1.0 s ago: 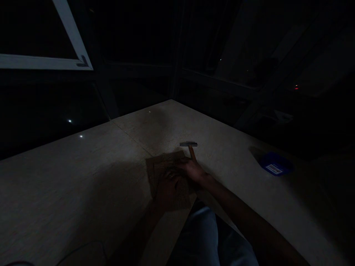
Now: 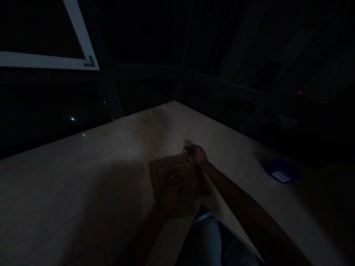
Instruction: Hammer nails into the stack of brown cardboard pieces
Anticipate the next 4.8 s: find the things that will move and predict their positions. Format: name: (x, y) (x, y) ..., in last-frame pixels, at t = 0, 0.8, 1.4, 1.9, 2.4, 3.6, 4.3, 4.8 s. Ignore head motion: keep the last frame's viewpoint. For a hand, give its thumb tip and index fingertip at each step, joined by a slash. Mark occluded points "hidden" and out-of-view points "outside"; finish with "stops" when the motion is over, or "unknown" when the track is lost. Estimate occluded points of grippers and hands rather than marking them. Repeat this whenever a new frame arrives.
left hand: (182, 185)/(187, 183) (182, 185)/(187, 182) (182, 185)/(187, 182) (182, 186)/(187, 182) (183, 186)/(188, 182) (182, 186)/(187, 182) (158, 173)/(155, 167) (160, 175)/(158, 166)

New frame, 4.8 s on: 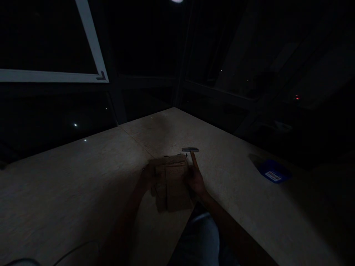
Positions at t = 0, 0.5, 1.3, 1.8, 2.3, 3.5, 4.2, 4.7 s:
stack of brown cardboard pieces: (171, 183) (169, 183) (210, 203) (264, 226) (264, 221) (272, 228) (267, 223) (269, 224)
left hand: (160, 174)/(159, 166) (161, 173)/(157, 165) (194, 179)/(186, 169) (246, 201)/(240, 180) unknown
right hand: (183, 175)/(184, 168) (183, 174)/(188, 167) (232, 193)/(228, 185) (286, 222)/(275, 216) (293, 221)/(292, 216) (290, 231)/(291, 218) (275, 227)/(273, 215) (268, 230)/(269, 216)

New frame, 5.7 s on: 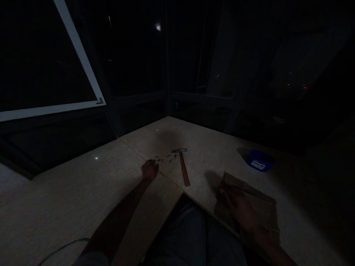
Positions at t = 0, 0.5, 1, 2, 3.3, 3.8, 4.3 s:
wooden-handled hammer: (183, 166) (181, 160) (181, 158) (300, 235) (284, 231) stops
right hand: (222, 190)/(217, 190) (180, 169)/(181, 166) (179, 163)/(182, 161) (293, 231)/(283, 228) (276, 224)/(274, 225) stops

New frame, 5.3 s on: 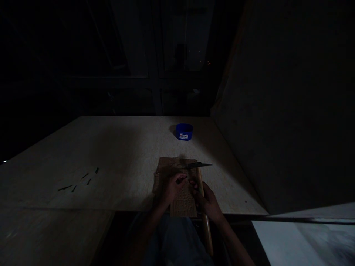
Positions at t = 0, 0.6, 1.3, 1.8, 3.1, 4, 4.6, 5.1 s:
wooden-handled hammer: (201, 188) (201, 187) (203, 192) (200, 193) (199, 195) (196, 193) (201, 190) (211, 175)
left hand: (186, 178)/(187, 176) (186, 179)/(187, 176) (185, 179)/(186, 173) (184, 181)/(187, 174) (185, 181)/(186, 176) (184, 181)/(186, 176) (184, 181)/(186, 175) (184, 181)/(182, 168)
right hand: (193, 189)/(194, 188) (193, 189)/(195, 189) (199, 200)/(195, 191) (195, 202)/(192, 194) (194, 202)/(192, 195) (192, 201)/(189, 195) (195, 195)/(193, 190) (208, 173)/(203, 170)

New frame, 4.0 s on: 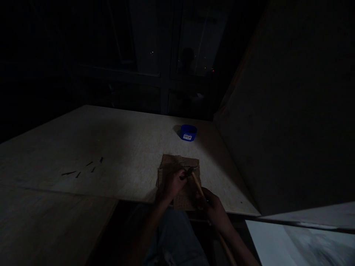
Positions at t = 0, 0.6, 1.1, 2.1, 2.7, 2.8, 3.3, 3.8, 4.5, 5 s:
wooden-handled hammer: (200, 189) (205, 186) (213, 175) (211, 171) (213, 175) (214, 175) (213, 175) (214, 177) (201, 183) (201, 185)
small dark nail: hidden hidden hidden hidden (124, 162) (144, 159) (183, 172) (184, 172) (187, 173) (189, 174)
left hand: (185, 179)/(188, 174) (185, 178)/(188, 173) (186, 178)/(185, 166) (92, 173)/(93, 173) (122, 161)/(126, 159) (142, 161)/(145, 159) (183, 174)/(185, 172) (184, 175)/(188, 173) stops
right hand: (197, 195)/(192, 191) (200, 190)/(197, 186) (211, 172)/(205, 170) (212, 177)/(212, 174) (211, 173)/(208, 171) (211, 172)/(207, 170) (211, 171)/(208, 170) (209, 174)/(208, 170) (194, 177)/(197, 177) (195, 176)/(197, 178)

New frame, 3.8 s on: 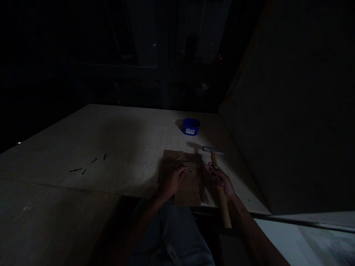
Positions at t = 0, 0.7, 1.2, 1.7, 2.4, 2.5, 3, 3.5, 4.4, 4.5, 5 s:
wooden-handled hammer: (217, 173) (204, 179) (203, 181) (203, 181) (207, 181) (210, 182) (204, 186) (201, 184) (212, 187) (212, 186) (208, 182)
right hand: (211, 170)/(211, 166) (196, 173)/(199, 173) (197, 172)/(199, 174) (196, 172)/(199, 174) (200, 176)/(201, 173) (202, 177)/(203, 174) (201, 193)/(196, 186) (200, 194)/(195, 189) (206, 188)/(203, 186) (206, 186)/(203, 185) (202, 179)/(200, 177)

